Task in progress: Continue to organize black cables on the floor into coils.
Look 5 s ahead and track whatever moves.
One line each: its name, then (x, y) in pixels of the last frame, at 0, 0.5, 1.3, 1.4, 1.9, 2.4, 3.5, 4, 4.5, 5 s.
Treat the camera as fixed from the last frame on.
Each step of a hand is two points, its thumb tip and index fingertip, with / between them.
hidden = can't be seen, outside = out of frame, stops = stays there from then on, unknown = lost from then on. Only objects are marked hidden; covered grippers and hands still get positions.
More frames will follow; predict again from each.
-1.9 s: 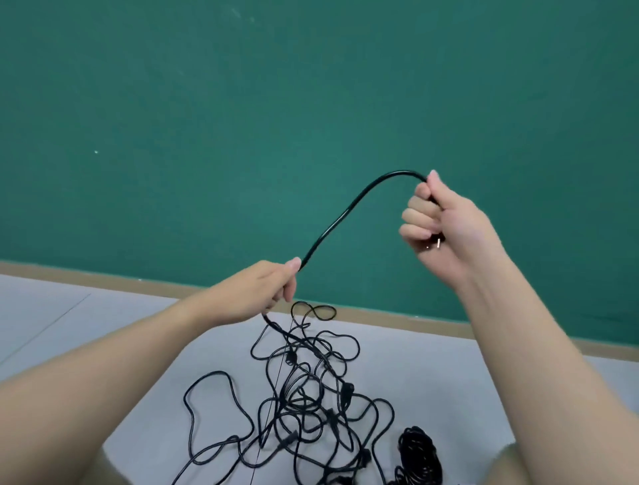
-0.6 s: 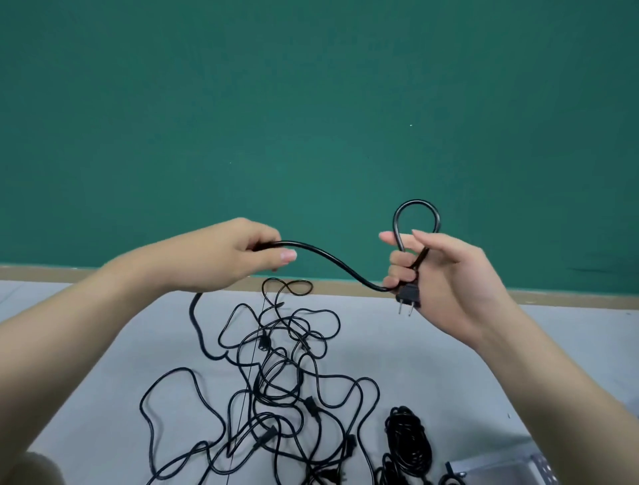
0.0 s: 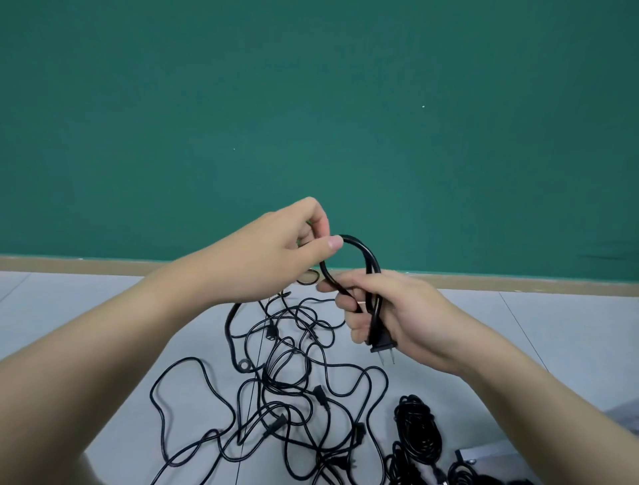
thick black power cable with plug: (370, 268) (413, 258) (472, 236) (456, 242) (373, 287) (426, 257) (429, 258) (486, 239) (377, 272) (426, 258)
left hand: (340, 237)/(323, 244) (339, 254)/(314, 288) (341, 262)/(296, 282) (338, 261)/(301, 284) (360, 269)/(315, 255) (330, 237)/(307, 282) (380, 271)/(364, 310) (355, 272)/(317, 291) (351, 244)/(316, 270) (328, 236)/(297, 269)
right hand: (339, 278)/(317, 291) (405, 227)/(375, 237) (446, 222)/(450, 223) (432, 227)/(426, 229) (335, 303)/(329, 332) (402, 270)/(381, 265) (405, 230)/(399, 249) (460, 210)/(449, 221) (332, 282)/(330, 286) (398, 229)/(385, 243)

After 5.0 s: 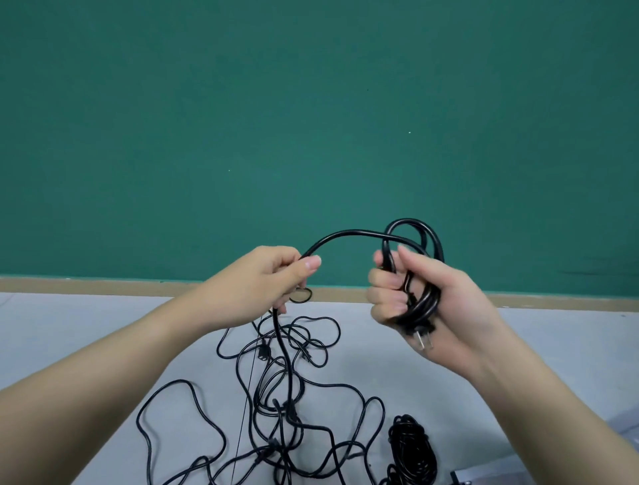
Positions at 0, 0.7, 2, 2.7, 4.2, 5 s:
thick black power cable with plug: (414, 278) (372, 304) (355, 313) (400, 279) (359, 307) (398, 273)
left hand: (322, 257)/(292, 289) (353, 297)/(342, 336) (350, 283)/(280, 292) (339, 267)/(315, 306) (345, 253)/(302, 304) (362, 278)/(312, 311)
right hand: (388, 251)/(376, 264) (351, 281)/(336, 294) (332, 353)/(314, 334) (362, 291)/(352, 264) (335, 347)/(313, 322) (376, 279)/(348, 262)

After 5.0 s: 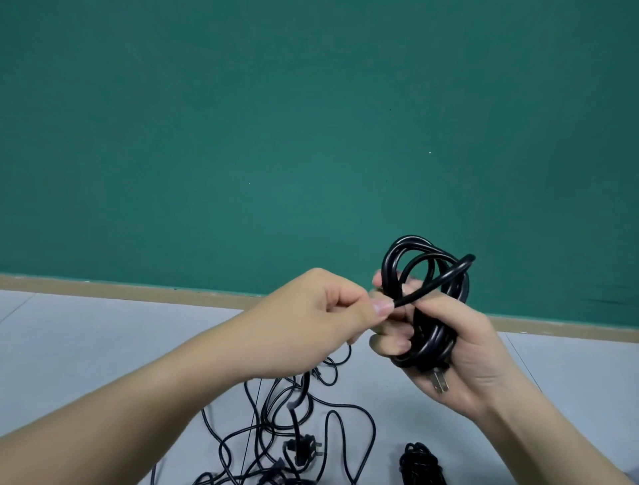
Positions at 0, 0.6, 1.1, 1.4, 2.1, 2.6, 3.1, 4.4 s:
thick black power cable with plug: (427, 300) (422, 308) (483, 284) (517, 291) (442, 309) (454, 307) (435, 327) (398, 338)
left hand: (388, 302)/(337, 335) (394, 327)/(350, 369) (396, 310)/(362, 351) (378, 277)/(329, 315) (368, 310)/(329, 330) (419, 327)/(397, 377) (427, 353)/(356, 322) (395, 314)/(359, 322)
right hand: (408, 307)/(374, 285) (381, 321)/(371, 304) (435, 268)/(444, 268) (477, 261)/(490, 272) (417, 283)/(411, 283) (443, 291)/(407, 288) (420, 334)/(385, 333) (371, 377)/(357, 353)

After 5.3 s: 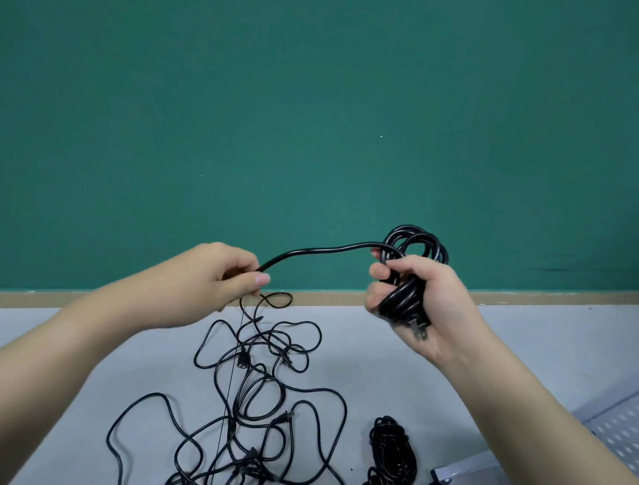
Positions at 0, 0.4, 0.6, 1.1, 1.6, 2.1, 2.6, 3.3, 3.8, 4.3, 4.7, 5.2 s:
thick black power cable with plug: (409, 278) (390, 287) (352, 307) (310, 346) (342, 324) (321, 357) (318, 355) (341, 326) (258, 429) (307, 359) (343, 324) (329, 324)
left hand: (270, 274)/(248, 298) (261, 246)/(255, 279) (303, 264)/(295, 299) (302, 250)/(301, 267) (301, 267)/(297, 296) (309, 326)/(287, 332) (326, 321)/(300, 355) (283, 353)/(292, 361) (301, 421)/(270, 419) (300, 334)/(278, 352) (332, 334)/(320, 347) (336, 316)/(316, 367)
right hand: (381, 265)/(379, 259) (365, 290)/(354, 276) (320, 315)/(318, 307) (284, 368)/(262, 369) (312, 337)/(304, 338) (303, 394)/(296, 392) (287, 426)/(274, 423) (325, 345)/(333, 341) (277, 456)/(277, 435) (270, 425)/(273, 415) (333, 361)/(335, 337) (314, 351)/(311, 313)

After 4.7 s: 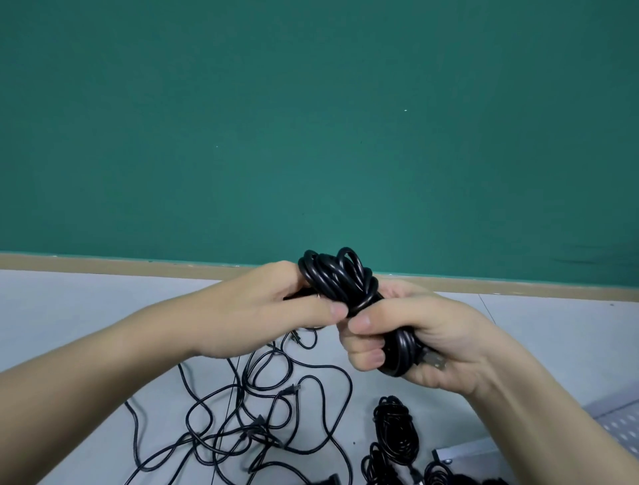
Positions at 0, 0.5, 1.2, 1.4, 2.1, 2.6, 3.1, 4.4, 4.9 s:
thick black power cable with plug: (357, 298) (342, 299) (342, 306) (333, 296) (338, 270) (344, 264) (331, 267) (348, 290) (354, 301)
left hand: (346, 308)/(332, 321) (350, 290)/(327, 340) (350, 282)/(336, 339) (354, 287)/(325, 325) (360, 280)/(336, 310) (365, 283)/(312, 307) (348, 284)/(305, 308) (334, 241)/(323, 289) (329, 264)/(337, 282)
right hand: (346, 335)/(349, 310) (325, 324)/(324, 287) (318, 349)/(315, 363) (296, 339)/(312, 345) (324, 303)/(334, 303) (342, 296)/(352, 234) (338, 291)/(338, 251) (318, 299)/(300, 283) (356, 244)/(299, 293)

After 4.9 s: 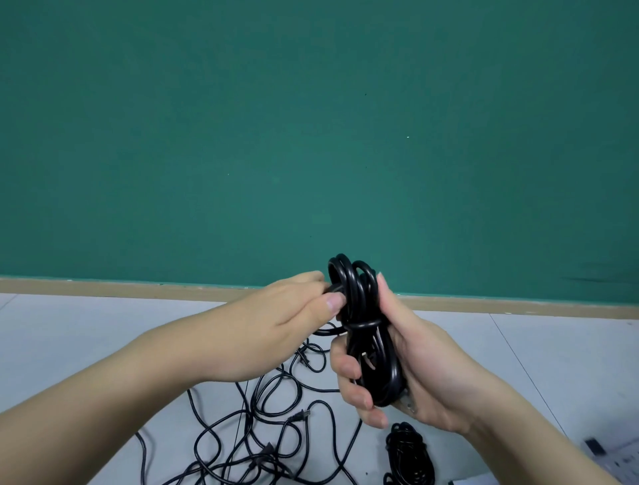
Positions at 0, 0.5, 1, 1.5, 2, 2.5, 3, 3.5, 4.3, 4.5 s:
thick black power cable with plug: (364, 328) (357, 363) (353, 340) (350, 374) (378, 355) (385, 347) (392, 359) (385, 329) (371, 291) (384, 296)
left hand: (339, 292)/(346, 307) (342, 325)/(302, 359) (330, 295)/(321, 322) (329, 332)/(285, 374) (348, 310)/(322, 369) (355, 305)/(333, 376) (348, 302)/(317, 362) (333, 279)/(312, 336) (310, 248)/(306, 306) (323, 250)/(314, 308)
right hand: (365, 272)/(311, 320) (352, 298)/(318, 366) (340, 282)/(289, 343) (325, 314)/(291, 367) (343, 293)/(309, 382) (350, 278)/(326, 375) (361, 287)/(319, 372) (364, 255)/(311, 338) (389, 246)/(317, 274) (391, 250)/(337, 264)

